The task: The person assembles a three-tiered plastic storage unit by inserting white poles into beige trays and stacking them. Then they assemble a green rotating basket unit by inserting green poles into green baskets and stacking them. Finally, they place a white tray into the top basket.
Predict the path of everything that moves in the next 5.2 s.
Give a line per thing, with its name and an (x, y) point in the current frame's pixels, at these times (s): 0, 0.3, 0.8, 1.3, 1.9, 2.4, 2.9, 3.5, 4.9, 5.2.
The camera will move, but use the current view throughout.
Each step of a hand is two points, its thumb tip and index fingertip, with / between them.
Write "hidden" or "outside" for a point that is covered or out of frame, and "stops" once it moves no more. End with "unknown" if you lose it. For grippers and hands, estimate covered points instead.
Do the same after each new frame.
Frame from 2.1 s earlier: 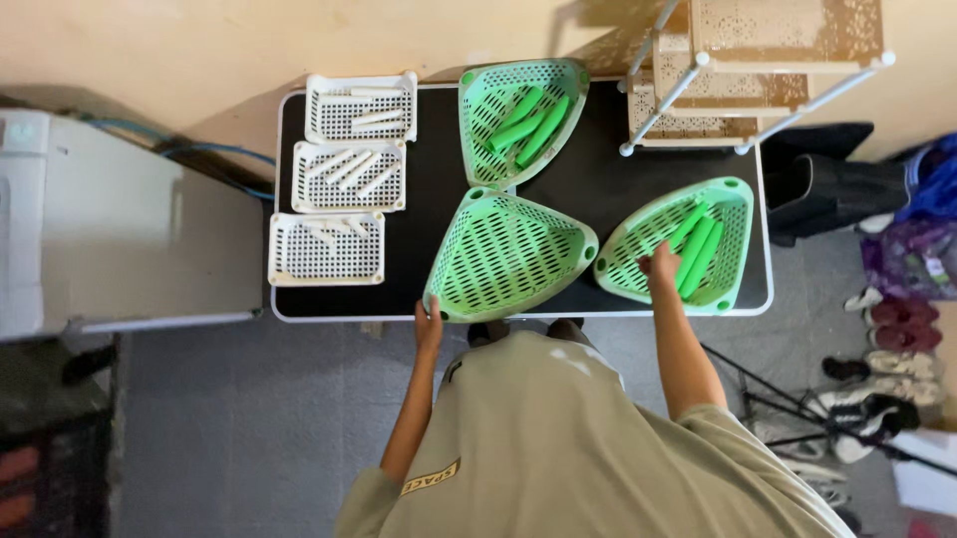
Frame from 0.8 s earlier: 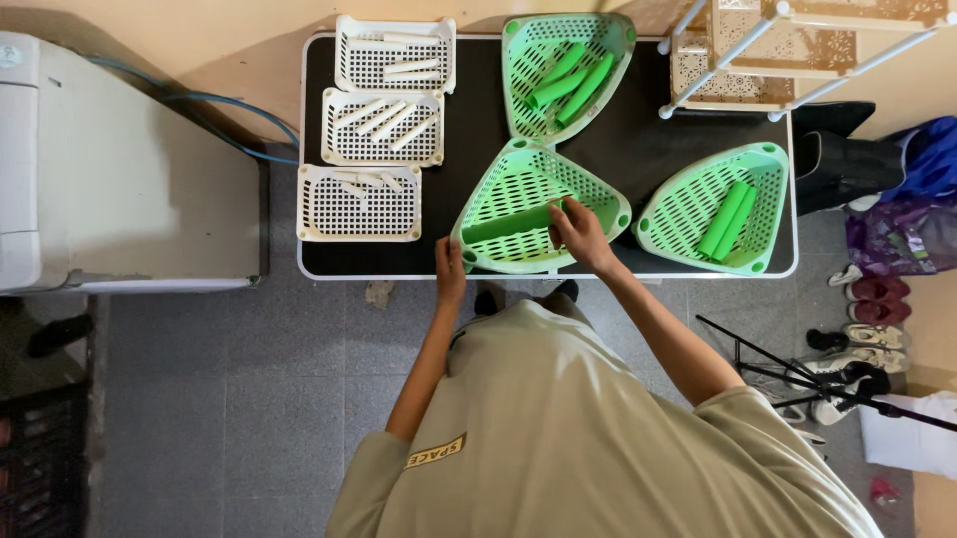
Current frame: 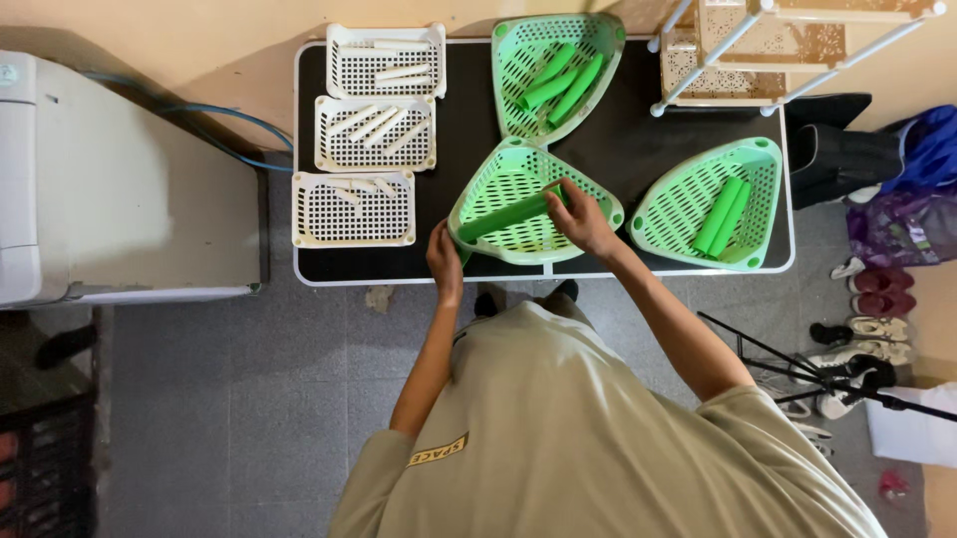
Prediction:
green triangular basket: (529, 203) (520, 202) (508, 196) (495, 96) (465, 65) (500, 83) (517, 68) (519, 49) (488, 61) (515, 67)
green plastic pole: (508, 215) (505, 213) (496, 205) (518, 90) (508, 53) (518, 24) (567, 46) (550, 47) (545, 58) (625, 35)
left hand: (444, 232)/(447, 220) (435, 234)/(436, 227) (414, 215)/(426, 224) (388, 7)/(400, 43) outside outside/(413, 4) outside outside outside (464, 129)/(445, 78)
right hand: (548, 196)/(546, 199) (553, 188)/(547, 197) (540, 196)/(538, 196) (571, 123)/(565, 109) (555, 95)/(557, 102) (560, 26)/(568, 20) (629, 88)/(581, 85) (593, 96)/(598, 70) (589, 107)/(587, 122) (675, 51)/(650, 86)

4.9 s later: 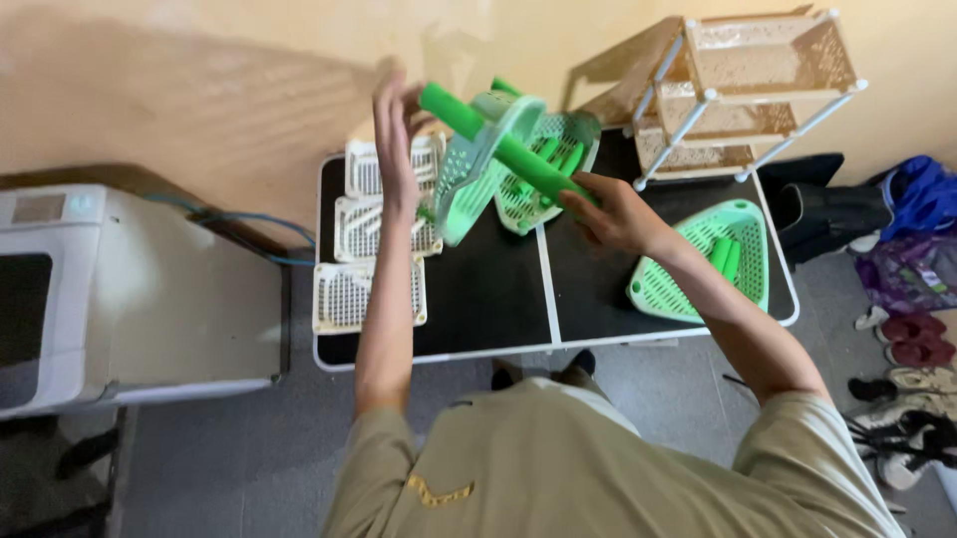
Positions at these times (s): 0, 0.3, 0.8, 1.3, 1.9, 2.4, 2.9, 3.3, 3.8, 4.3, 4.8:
green triangular basket: (481, 167) (504, 169) (446, 203) (437, 194) (413, 133) (467, 132) (499, 146) (517, 154) (488, 202) (502, 206) (528, 172)
green plastic pole: (526, 161) (586, 141) (403, 107) (313, 114) (315, 57) (404, 68) (512, 82) (613, 95) (562, 164) (574, 174) (606, 152)
green plastic pole: (719, 257) (719, 257) (725, 233) (711, 214) (601, 213) (540, 242) (527, 269) (533, 243) (539, 233) (549, 234) (642, 193)
left hand: (402, 121)/(398, 71) (466, 220)/(447, 181) (422, 248)/(423, 251) (426, 239)/(423, 234) (391, 174)/(393, 176) (424, 120)/(414, 125) (469, 136)/(451, 137) (469, 123)/(500, 141) (480, 126)/(518, 142) (450, 117)/(492, 122) (512, 223)/(484, 186)
right hand: (566, 195)/(567, 206) (626, 150)/(613, 175) (695, 238)/(716, 238) (678, 243)/(685, 238) (615, 258)/(609, 229) (575, 268)/(561, 240) (559, 282)/(557, 263) (567, 273)/(568, 268) (573, 258)/(564, 272) (581, 254)/(577, 272) (669, 197)/(608, 214)

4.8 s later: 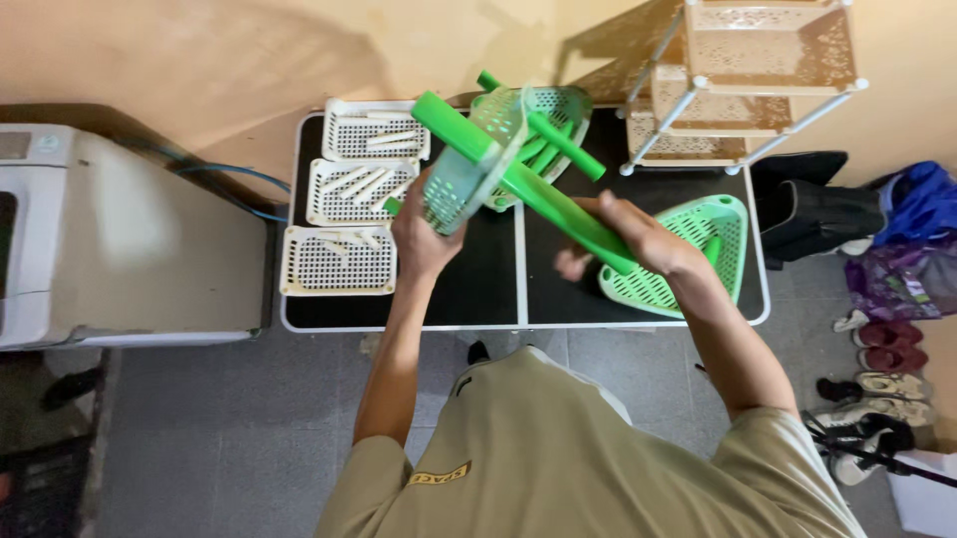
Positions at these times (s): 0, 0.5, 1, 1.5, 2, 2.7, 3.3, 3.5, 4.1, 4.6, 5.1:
green triangular basket: (478, 157) (422, 212) (410, 191) (380, 125) (407, 107) (461, 120) (457, 227) (464, 219) (488, 199) (455, 242) (507, 293)
green plastic pole: (561, 142) (578, 145) (535, 75) (480, 4) (577, 28) (572, 135) (481, 345) (487, 334) (505, 340) (445, 353) (453, 366)
green plastic pole: (546, 199) (342, 167) (282, 152) (221, 101) (371, 73) (629, 25) (546, 163) (558, 151) (602, 172) (565, 183) (597, 245)
green plastic pole: (712, 253) (705, 256) (688, 224) (602, 185) (513, 231) (497, 252) (507, 258) (511, 254) (521, 223) (406, 173) (458, 221)
left hand: (461, 209)/(430, 169) (380, 236)/(365, 230) (364, 232)/(361, 224) (334, 186)/(338, 175) (371, 144)/(349, 132) (449, 118)/(400, 108) (429, 147)/(477, 155) (428, 145)/(475, 152) (462, 267)/(428, 234) (409, 268)/(409, 259) (465, 299)/(475, 304)
right hand: (605, 199)/(549, 210) (679, 245)/(701, 241) (670, 237)/(675, 235) (612, 227)/(607, 187) (566, 256)/(541, 220) (528, 278)/(516, 248) (551, 272)/(528, 258) (548, 277)/(526, 263) (553, 225)/(530, 234) (704, 242)/(773, 248) (738, 303)/(771, 301)

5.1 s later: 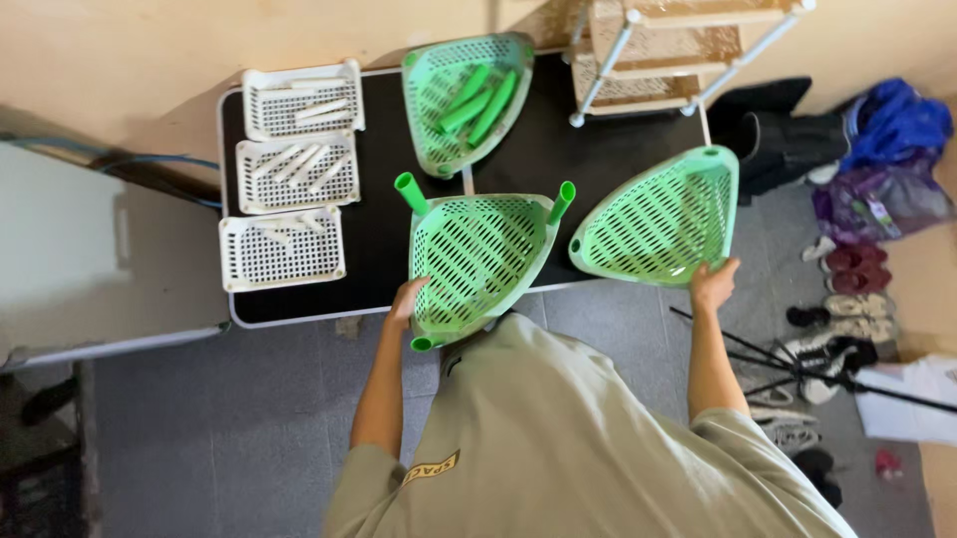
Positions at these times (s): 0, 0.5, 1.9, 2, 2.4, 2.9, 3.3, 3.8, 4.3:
green triangular basket: (476, 262) (497, 249) hidden hidden (495, 268) (495, 268) (495, 268) hidden hidden
green triangular basket: (661, 221) (757, 194) (541, 232) (531, 218) (494, 162) (504, 173) (512, 181) (506, 189) (503, 195)
green plastic pole: (423, 342) (438, 329) hidden hidden hidden hidden hidden hidden hidden
green plastic pole: (561, 203) (588, 224) hidden hidden (591, 225) hidden hidden hidden hidden
green plastic pole: (411, 193) (446, 183) (474, 138) hidden hidden hidden hidden hidden hidden
left hand: (428, 273)/(440, 277) (446, 245)/(439, 242) (425, 223)/(434, 200) (397, 203)/(415, 189) (368, 217)/(388, 201) (388, 220)/(407, 211) (393, 221)/(414, 217) (398, 244)/(415, 233) (392, 252)/(408, 233)
right hand: (703, 252)/(734, 247) (832, 251)/(841, 242) (575, 140)/(572, 110) (558, 118)/(551, 64) (622, 128)/(620, 126) (616, 145)/(618, 141) (621, 159)/(622, 156) (621, 169)/(614, 174) (620, 176)/(592, 176)

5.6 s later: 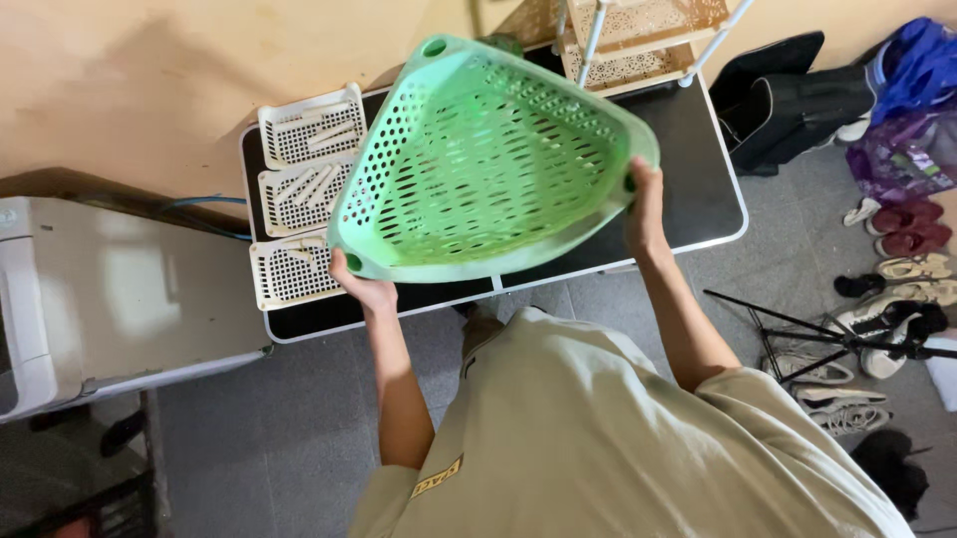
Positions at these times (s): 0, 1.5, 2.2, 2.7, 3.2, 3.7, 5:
green triangular basket: hidden (556, 213) (574, 244) (558, 250) hidden hidden hidden
green triangular basket: (486, 167) (724, 148) (549, 151) (565, 164) (543, 183) (534, 176) (547, 184)
green plastic pole: hidden (628, 337) (499, 285) hidden hidden hidden hidden
left hand: (333, 255)/(346, 218) (597, 28)/(607, 55) (412, 107)/(444, 101) (421, 221)/(453, 204) (439, 234)/(454, 226) (628, 220)/(632, 163) (441, 226)/(442, 210)
right hand: (640, 166)/(614, 165) outside (705, 26)/(680, 28) (708, 167)/(696, 159) (678, 195)/(659, 170) (624, 223)/(633, 206) (674, 197)/(648, 186)

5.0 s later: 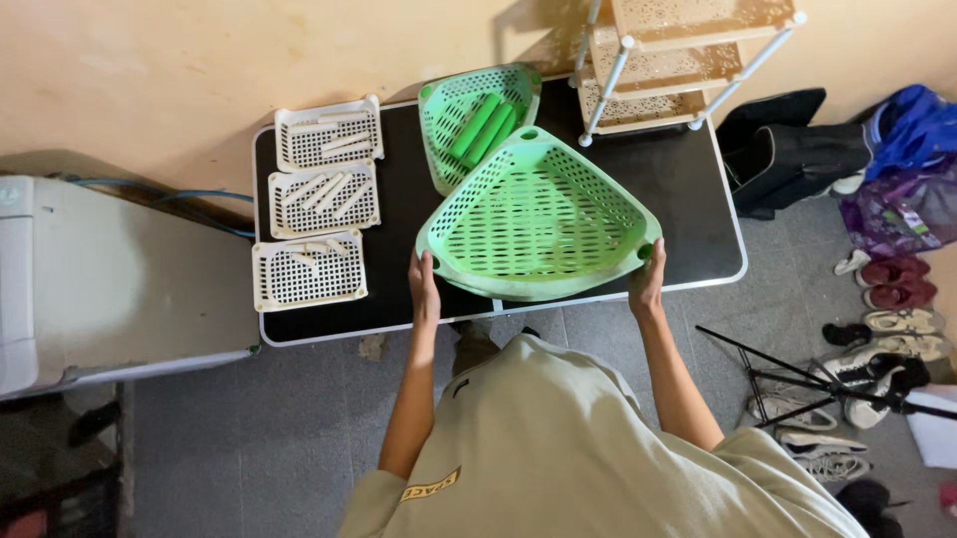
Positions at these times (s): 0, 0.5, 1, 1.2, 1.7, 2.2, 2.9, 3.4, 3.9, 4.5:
green triangular basket: (537, 218) (539, 226) (544, 232) (549, 223) (549, 223) (549, 223) (549, 223) (545, 213) (556, 217) (553, 219)
green plastic pole: (474, 126) (474, 126) (474, 126) (474, 126) (486, 117) (468, 63) (488, 199) (437, 238) (426, 247) (451, 247)
left hand: (426, 253)/(430, 236) (431, 255)/(434, 235) (452, 179)/(448, 173) (487, 143)/(467, 117) (491, 149)/(468, 134) (454, 117)/(454, 102) (391, 272)/(418, 253) (456, 274)/(444, 250) (470, 268)/(463, 251) (470, 266)/(467, 258)
right hand: (659, 244)/(636, 230) (655, 247)/(642, 233) (672, 254)/(659, 233) (690, 266)/(690, 248) (709, 314)/(692, 295) (759, 273)/(751, 250) (464, 201)/(458, 198) (423, 243)/(417, 242) (408, 259)/(413, 252) (431, 236)/(435, 257)

